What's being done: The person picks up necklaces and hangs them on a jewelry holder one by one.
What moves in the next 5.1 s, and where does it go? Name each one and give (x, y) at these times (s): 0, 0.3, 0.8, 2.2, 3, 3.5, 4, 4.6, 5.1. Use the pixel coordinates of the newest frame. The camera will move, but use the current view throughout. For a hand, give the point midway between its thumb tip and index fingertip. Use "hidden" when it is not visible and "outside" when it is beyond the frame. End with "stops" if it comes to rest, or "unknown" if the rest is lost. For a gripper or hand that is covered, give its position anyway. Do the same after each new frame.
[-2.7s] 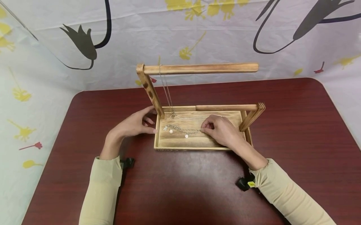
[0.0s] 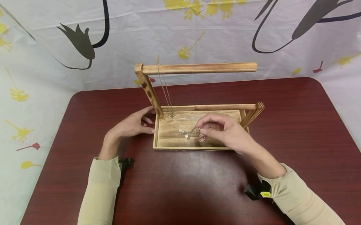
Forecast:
silver link chain necklace with charms: (194, 133) (196, 132) (199, 134) (220, 125) (234, 119) (243, 118) (257, 115) (273, 113) (282, 107)
right hand: (202, 129) (203, 127) (206, 128) (225, 115) (240, 113) (253, 110) (269, 105) (289, 96) (302, 89)

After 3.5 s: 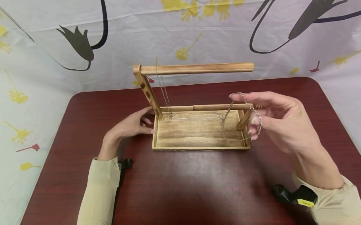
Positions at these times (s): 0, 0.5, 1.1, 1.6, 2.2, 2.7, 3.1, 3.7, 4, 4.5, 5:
silver link chain necklace with charms: (240, 117) (254, 115) (269, 112) (278, 106) (297, 99) (283, 93) (273, 87) (262, 80) (256, 79) (239, 79) (228, 82)
right hand: (250, 110) (266, 104) (285, 95) (298, 88) (317, 79) (300, 73) (291, 70) (278, 59) (268, 56) (255, 56) (244, 60)

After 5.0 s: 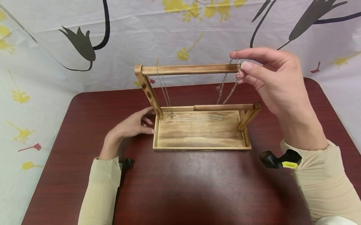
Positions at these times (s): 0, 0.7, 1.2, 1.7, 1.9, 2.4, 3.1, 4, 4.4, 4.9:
silver link chain necklace with charms: (228, 82) (215, 84) (207, 86) (190, 90) (187, 91) (180, 90) (172, 90) (175, 90) stops
right hand: (245, 61) (227, 67) (216, 71) (202, 79) (198, 79) (188, 79) (183, 81) (192, 84) (197, 86) (207, 89)

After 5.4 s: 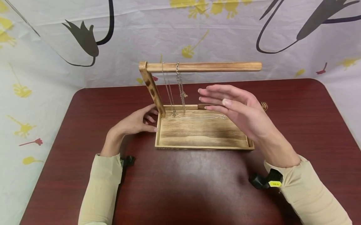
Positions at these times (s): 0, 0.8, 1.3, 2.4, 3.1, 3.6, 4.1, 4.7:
right hand: (218, 95) (220, 113) (217, 121) (216, 118) (215, 117) stops

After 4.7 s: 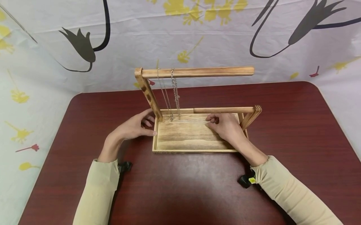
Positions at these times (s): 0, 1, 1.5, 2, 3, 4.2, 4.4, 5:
thin smooth silver necklace: (195, 121) (195, 121) (195, 122) (196, 121) (198, 124) (215, 133) (216, 132) (228, 133)
right hand: (210, 122) (210, 124) (209, 122) (211, 121) (211, 122) (219, 126) (221, 126) (237, 124)

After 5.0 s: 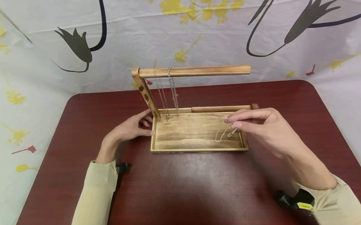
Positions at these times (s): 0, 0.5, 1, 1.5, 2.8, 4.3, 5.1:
thin smooth silver necklace: (226, 131) (238, 124) (254, 122) (267, 117) (272, 90) (244, 83) (232, 84)
right hand: (234, 123) (250, 115) (267, 114) (282, 107) (286, 76) (254, 68) (240, 70)

